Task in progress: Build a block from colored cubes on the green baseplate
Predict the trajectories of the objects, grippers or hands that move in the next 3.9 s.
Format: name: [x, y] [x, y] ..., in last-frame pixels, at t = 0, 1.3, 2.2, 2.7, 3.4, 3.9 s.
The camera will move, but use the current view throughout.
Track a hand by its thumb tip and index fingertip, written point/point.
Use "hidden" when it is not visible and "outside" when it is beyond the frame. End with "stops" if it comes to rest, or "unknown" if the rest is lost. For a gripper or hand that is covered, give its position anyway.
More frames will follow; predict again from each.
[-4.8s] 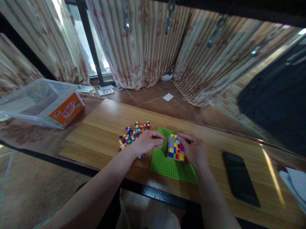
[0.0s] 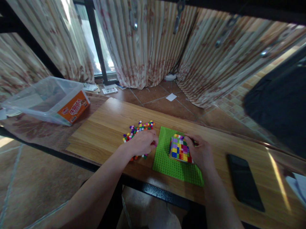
left hand: [153, 145]/[154, 148] [168, 143]/[170, 140] [150, 144]/[154, 145] [149, 142]/[151, 146] [149, 142]/[152, 145] [153, 143]/[154, 145]
right hand: [186, 138]/[183, 136] [170, 144]/[166, 140] [189, 139]/[188, 138] [185, 139]/[185, 137] stops

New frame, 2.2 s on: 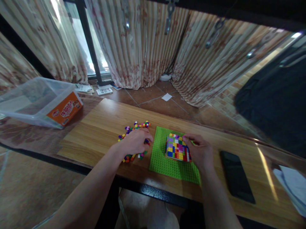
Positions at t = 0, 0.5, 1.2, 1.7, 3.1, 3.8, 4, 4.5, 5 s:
small red cube: hidden hidden hidden hidden [168, 141] [183, 138] stops
left hand: [146, 144]/[150, 145] [145, 143]/[147, 146] [146, 143]/[148, 146] [149, 144]/[150, 146] [165, 142]/[169, 138] [157, 134]/[159, 134] [157, 136]/[160, 135] stops
right hand: [184, 138]/[183, 137] [180, 138]/[180, 136] [180, 139]/[180, 137] [180, 138]/[179, 137] [172, 144]/[169, 140] [184, 138]/[181, 138] stops

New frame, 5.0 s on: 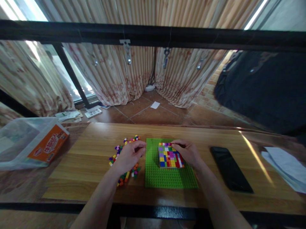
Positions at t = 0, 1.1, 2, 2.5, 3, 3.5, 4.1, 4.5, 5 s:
left hand: [145, 150]/[148, 148] [140, 155]/[141, 155] [160, 158]/[161, 152] [159, 158]/[159, 149] [158, 157]/[160, 156] [157, 157]/[158, 156] [157, 157]/[159, 157] [158, 158]/[161, 159] [155, 154]/[159, 150]
right hand: [172, 145]/[169, 145] [176, 143]/[175, 143] [160, 155]/[154, 152] [159, 156]/[156, 156] [173, 149]/[170, 148] [177, 144]/[174, 144] [175, 144]/[172, 145] [174, 145]/[172, 145] [180, 140]/[178, 139]

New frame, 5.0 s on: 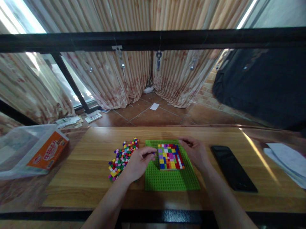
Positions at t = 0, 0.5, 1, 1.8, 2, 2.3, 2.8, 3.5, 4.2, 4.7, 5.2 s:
small dark blue cube: [155, 153] [157, 153] [180, 143] [176, 145] [175, 146] [176, 147] [177, 146] [177, 146] [177, 146] hidden hidden
small green cube: hidden hidden hidden hidden hidden hidden hidden [159, 160] [182, 143] [178, 146] [179, 146]
left hand: [154, 156]/[158, 152] [160, 157]/[159, 146] [149, 153]/[152, 146] [147, 153]/[150, 148] [133, 146]/[138, 144] [131, 147]/[135, 145] [133, 150]/[136, 150] [159, 161]/[160, 161] [159, 156]/[160, 156] [158, 157]/[160, 157] [158, 159]/[159, 159]
right hand: [179, 141]/[177, 139] [158, 155]/[154, 154] [183, 144]/[180, 144] [177, 145]/[174, 146] [177, 146]/[174, 147] [178, 147]/[176, 146] [179, 147]/[178, 147] [162, 165]/[157, 159] [184, 144]/[184, 145] [179, 145]/[178, 147] [179, 145]/[179, 147]

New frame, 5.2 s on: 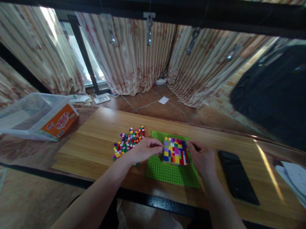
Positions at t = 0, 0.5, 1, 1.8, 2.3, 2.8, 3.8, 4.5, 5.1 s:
left hand: [163, 150]/[164, 151] [163, 152]/[164, 152] [154, 142]/[156, 142] [143, 133]/[145, 134] [142, 134]/[144, 135] [144, 135]/[146, 136] stops
right hand: [187, 142]/[185, 143] [186, 142]/[184, 142] [191, 142]/[190, 142] [136, 158]/[135, 151] [138, 155]/[137, 155] [181, 146]/[180, 144] [184, 144]/[184, 142] [181, 141]/[182, 140] [185, 138]/[181, 140]

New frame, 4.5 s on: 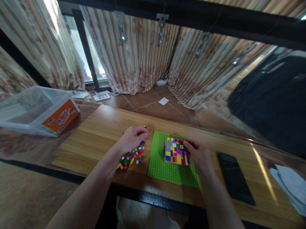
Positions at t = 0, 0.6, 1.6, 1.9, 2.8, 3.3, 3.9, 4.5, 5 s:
left hand: [148, 135]/[150, 137] [148, 136]/[149, 137] [139, 129]/[142, 131] [139, 129]/[142, 131] [138, 131]/[141, 133] [138, 132]/[142, 134] [148, 143]/[147, 147] [162, 142]/[161, 140] [161, 142]/[161, 140]
right hand: [183, 141]/[183, 140] [188, 139]/[183, 140] [159, 159]/[157, 153] [127, 177]/[121, 172] [132, 162]/[132, 155] [133, 161]/[132, 155] [146, 149]/[146, 145] [163, 142]/[161, 142] [190, 141]/[187, 140]

